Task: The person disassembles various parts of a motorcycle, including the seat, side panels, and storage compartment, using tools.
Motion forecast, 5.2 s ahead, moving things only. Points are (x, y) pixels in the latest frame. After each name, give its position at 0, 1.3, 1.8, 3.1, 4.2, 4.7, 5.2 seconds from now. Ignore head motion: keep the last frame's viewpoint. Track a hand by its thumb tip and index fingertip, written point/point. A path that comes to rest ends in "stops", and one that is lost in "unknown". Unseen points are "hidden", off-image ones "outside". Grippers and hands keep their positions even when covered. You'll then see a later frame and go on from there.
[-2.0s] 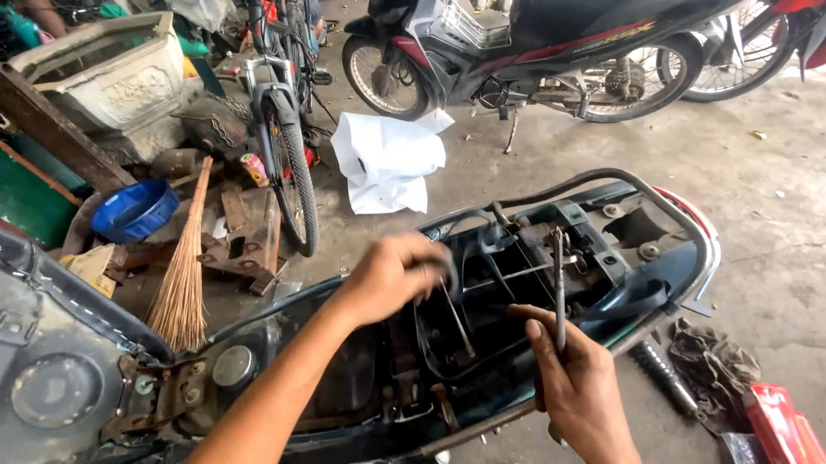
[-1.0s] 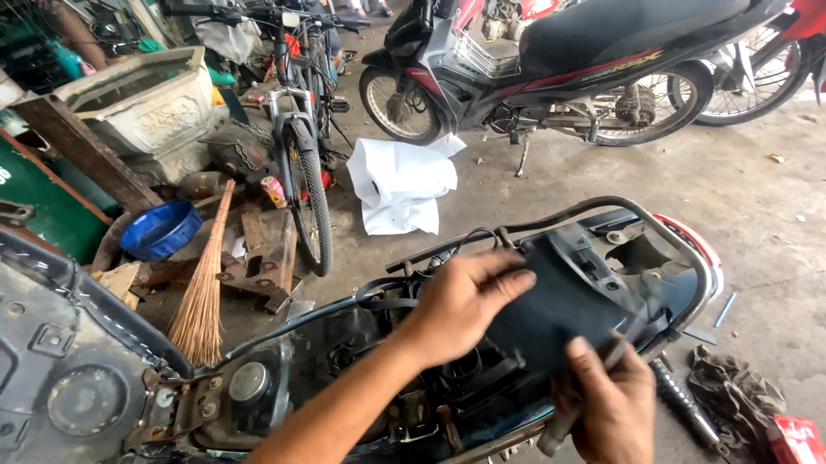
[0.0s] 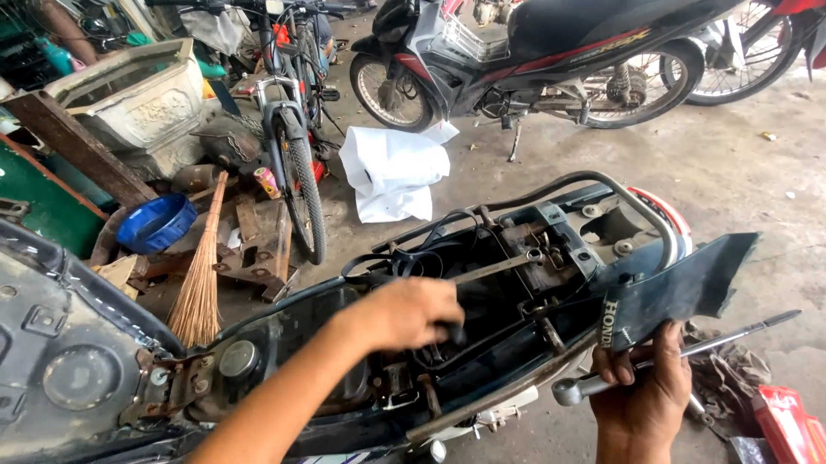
dark Honda plastic cover panel: (678, 290) (686, 299) (641, 303) (579, 317) (621, 322) (624, 312) (632, 317)
long metal socket wrench: (684, 352) (700, 362) (671, 356) hidden (653, 344) (648, 345) (657, 350)
steel combination spanner: (490, 269) (490, 269) (490, 269) (570, 287) (578, 412) (581, 409) (590, 416)
long black rubber strap: (410, 268) (443, 265) (429, 275) (427, 283) (248, 259) (300, 338) (311, 336)
left hand: (438, 337)/(452, 327) (452, 309)/(442, 315) (449, 343)/(438, 347) (573, 318)/(564, 308) (264, 277)/(259, 249) (300, 348)/(261, 294) (460, 332)/(492, 328)
right hand: (682, 329)/(656, 320) (696, 336)/(670, 335) (654, 334)/(631, 331) (598, 336)/(562, 340) (646, 331)/(604, 332) (649, 329)/(604, 329) (654, 334)/(612, 329)

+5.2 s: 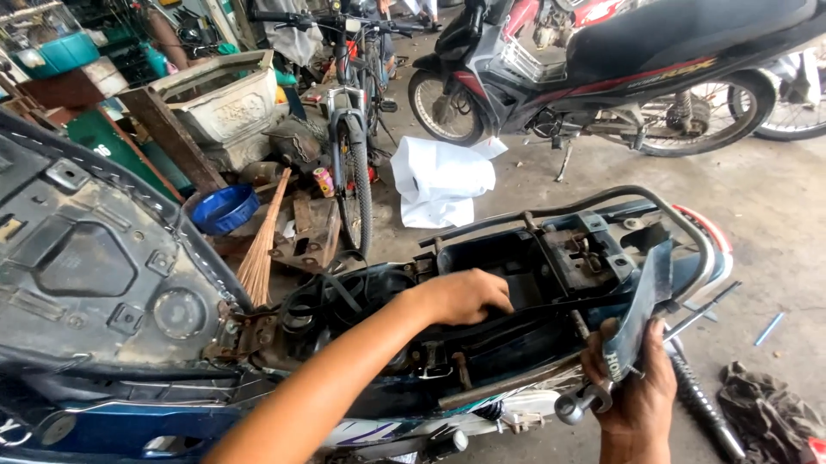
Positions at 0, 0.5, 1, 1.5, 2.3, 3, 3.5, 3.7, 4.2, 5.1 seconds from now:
dark Honda plastic cover panel: (643, 307) (639, 310) (637, 305) (636, 303) (634, 302) (636, 300) (636, 304) (637, 304) (641, 298) (622, 296)
long metal socket wrench: (665, 338) (665, 338) (661, 335) (658, 334) (656, 331) (658, 333) (660, 337) (659, 341) (640, 342) (624, 376)
steel combination spanner: (598, 396) (601, 397) (597, 390) (594, 391) (595, 389) (589, 389) (595, 394) (595, 395) (580, 387) (607, 388)
small metal bolts and sockets: hidden hidden hidden hidden hidden hidden hidden (433, 308) outside outside
left hand: (482, 315)/(512, 313) (461, 336)/(468, 339) (460, 354)/(495, 344) (463, 343)/(492, 343) (473, 332)/(491, 332) (518, 324)/(489, 343) (454, 243)/(443, 273) (417, 267)/(417, 288) (431, 451)/outside outside
right hand: (663, 323)/(624, 318) (666, 323)/(623, 321) (660, 318)/(624, 317) (660, 318)/(620, 317) (660, 315)/(622, 312) (661, 317)/(625, 310) (663, 317)/(627, 308) (662, 319)/(624, 307) (663, 327)/(616, 337) (647, 332)/(640, 350)

